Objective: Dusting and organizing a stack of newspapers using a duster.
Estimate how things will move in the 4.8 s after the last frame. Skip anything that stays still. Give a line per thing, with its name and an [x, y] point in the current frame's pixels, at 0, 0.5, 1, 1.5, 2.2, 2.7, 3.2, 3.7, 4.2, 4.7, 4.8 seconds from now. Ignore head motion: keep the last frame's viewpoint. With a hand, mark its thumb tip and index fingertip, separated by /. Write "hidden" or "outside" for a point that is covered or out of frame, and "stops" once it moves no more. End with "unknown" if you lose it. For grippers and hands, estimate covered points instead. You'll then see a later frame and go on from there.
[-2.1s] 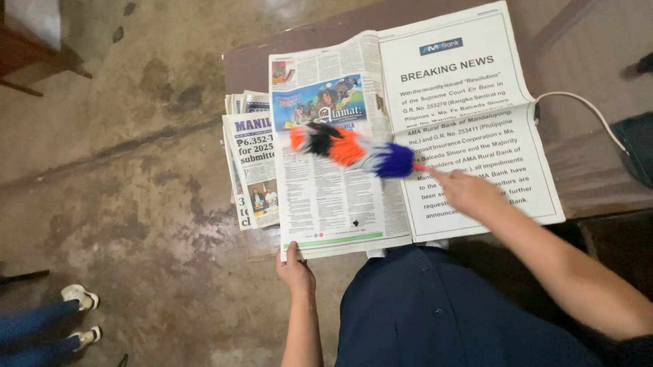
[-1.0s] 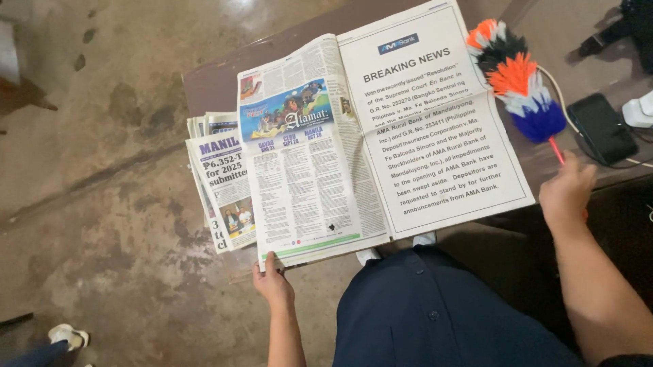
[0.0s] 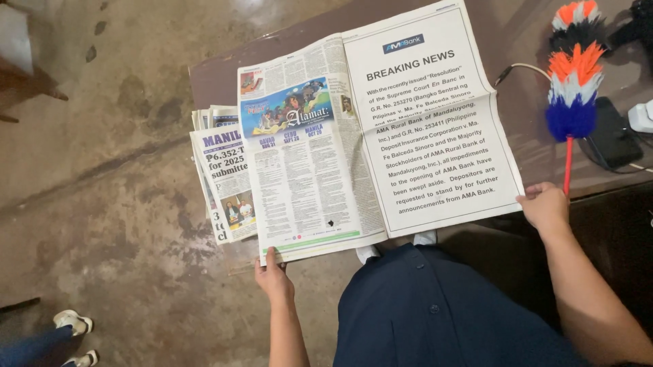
multicolored feather duster: [573, 90] [573, 90] [573, 90] [573, 90] [574, 90] [351, 118] [383, 77] [440, 87] [533, 103] [560, 90] [560, 90]
left hand: [268, 251]/[270, 250] [287, 230]/[272, 233] [397, 177]/[386, 170] [271, 206]/[269, 207] [267, 222]/[267, 228] [267, 228]/[267, 231] [271, 225]/[271, 228] [267, 224]/[269, 227] [257, 221]/[261, 224] stops
right hand: [522, 200]/[530, 195] [520, 170]/[524, 165] [389, 229]/[386, 214] [453, 197]/[462, 173] [543, 180]/[580, 158] [413, 191]/[406, 182] [406, 163]/[406, 161] [464, 177]/[457, 155] [558, 190]/[558, 170] [524, 186]/[538, 177] [518, 190]/[537, 180]

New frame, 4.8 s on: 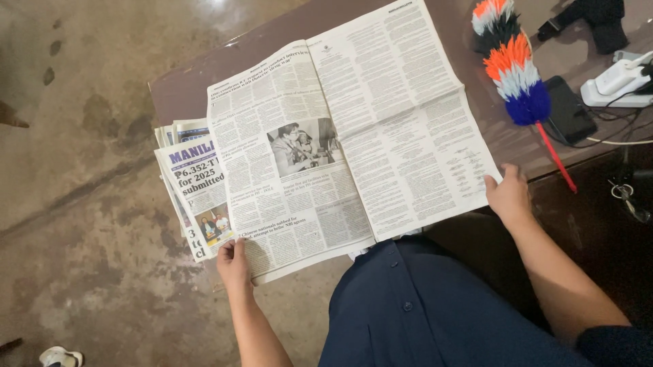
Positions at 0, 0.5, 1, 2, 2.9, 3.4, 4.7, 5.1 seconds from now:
multicolored feather duster: [518, 82] [518, 82] [518, 82] [518, 82] [518, 82] [518, 82] [336, 106] [327, 201]
open newspaper: [340, 138] [345, 138] [342, 138] [371, 137] [354, 140] [349, 135] stops
left hand: [238, 241]/[239, 244] [248, 240]/[251, 241] [255, 237]/[254, 238] [360, 207]/[354, 206] [271, 226]/[269, 215] [292, 206]/[289, 212] [251, 218]/[249, 225] [252, 215]/[252, 221]
right hand: [490, 180]/[506, 167] [507, 168]/[515, 174] [459, 158]/[459, 153] [428, 164]/[426, 159] [377, 196]/[374, 192] [327, 251]/[311, 237] [389, 153]/[387, 151] [417, 217]/[398, 201]

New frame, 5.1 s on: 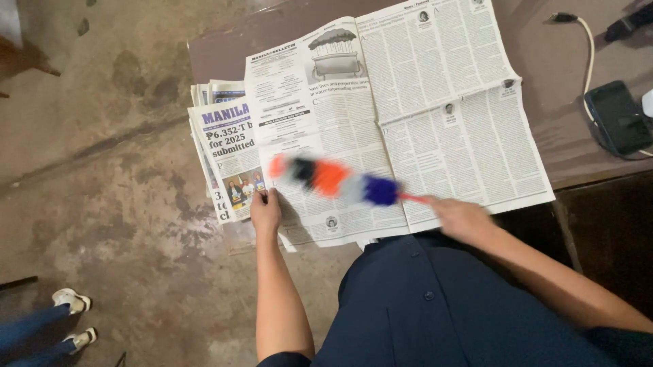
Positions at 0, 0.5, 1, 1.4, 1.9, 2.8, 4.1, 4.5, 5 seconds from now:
multicolored feather duster: [352, 185] [375, 212] [560, 85] [564, 88] [564, 88] [564, 88] [554, 83] [328, 168] [287, 210]
open newspaper: [379, 124] [380, 125] [379, 126] [381, 128] [381, 129] [397, 135] [379, 130] [376, 129] [374, 132]
left hand: [274, 189]/[272, 196] [271, 192]/[273, 198] [272, 194]/[274, 200] [273, 195]/[275, 203] [274, 196]/[276, 201] [335, 178]/[326, 175] [275, 193]/[270, 198] [274, 194]/[269, 198] [270, 198]/[270, 202]
right hand: [443, 214]/[425, 195] [458, 227]/[462, 225] [574, 166]/[592, 141] [532, 180]/[549, 170] [548, 179]/[557, 175] [422, 197]/[429, 179] [567, 170]/[570, 158] [420, 189]/[402, 178] [372, 230]/[347, 218]

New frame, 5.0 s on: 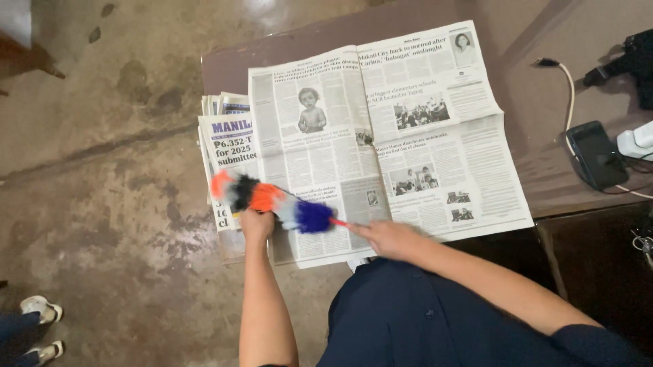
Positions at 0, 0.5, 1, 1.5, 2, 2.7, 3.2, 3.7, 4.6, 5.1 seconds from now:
multicolored feather duster: [288, 208] [343, 199] [562, 104] [562, 96] [562, 96] [562, 96] [562, 96] [562, 96] [326, 180] [301, 196]
left hand: [267, 201]/[266, 206] [272, 200]/[268, 206] [272, 198]/[268, 204] [271, 199]/[270, 207] [271, 197]/[270, 206] [337, 175]/[322, 169] [309, 180]/[300, 185] [271, 207]/[269, 213] stops
right hand: [369, 235]/[346, 222] [423, 243]/[415, 234] [582, 190]/[598, 164] [519, 200]/[525, 200] [524, 200]/[535, 195] [448, 180]/[451, 174] [435, 204]/[441, 183] [572, 167]/[603, 150] [420, 201]/[397, 187] [392, 214]/[373, 201]

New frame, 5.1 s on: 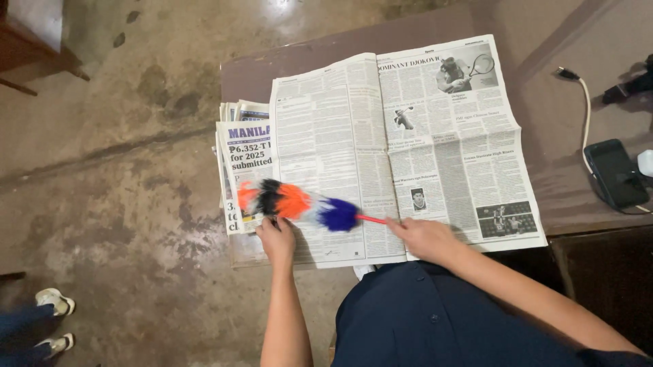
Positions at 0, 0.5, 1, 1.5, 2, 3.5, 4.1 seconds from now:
multicolored feather duster: [314, 208] [347, 173] [488, 118] [540, 138] [559, 110] stops
left hand: [280, 219]/[276, 221] [282, 218]/[277, 220] [282, 214]/[278, 216] [281, 213]/[277, 217] [281, 213]/[277, 217] [302, 200]/[290, 204] [289, 211]/[282, 222]
right hand: [404, 230]/[385, 216] [424, 225]/[426, 224] [514, 210]/[511, 205] [573, 225]/[576, 206] [524, 211]/[541, 208] [437, 213]/[448, 186] [582, 192]/[594, 194]

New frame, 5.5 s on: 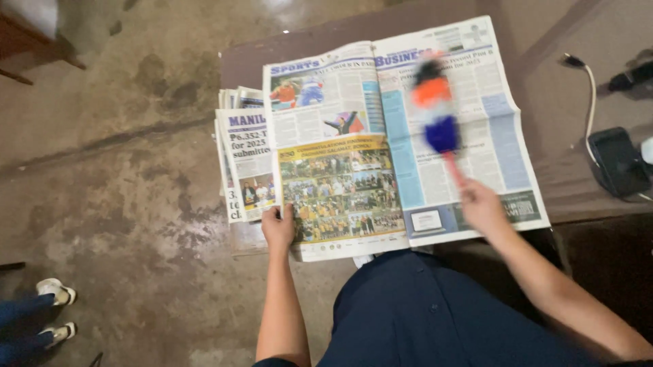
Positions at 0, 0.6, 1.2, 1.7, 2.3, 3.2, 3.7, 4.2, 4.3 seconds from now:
multicolored feather duster: [437, 112] [546, 137] [550, 105] [550, 105] [550, 105] [550, 110] [332, 152] [343, 204] [408, 149]
left hand: [289, 207]/[286, 213] [287, 204]/[285, 214] [287, 202]/[283, 212] [291, 200]/[277, 205] [358, 175]/[348, 176] [286, 212]/[284, 227] [297, 217]/[295, 224] stops
right hand: [464, 201]/[458, 195] [570, 227]/[568, 205] [529, 189]/[546, 186] [533, 184]/[537, 182] [401, 200]/[396, 191] [565, 189]/[584, 188] [430, 190]/[421, 185] [436, 225]/[430, 215] [475, 204]/[474, 193]

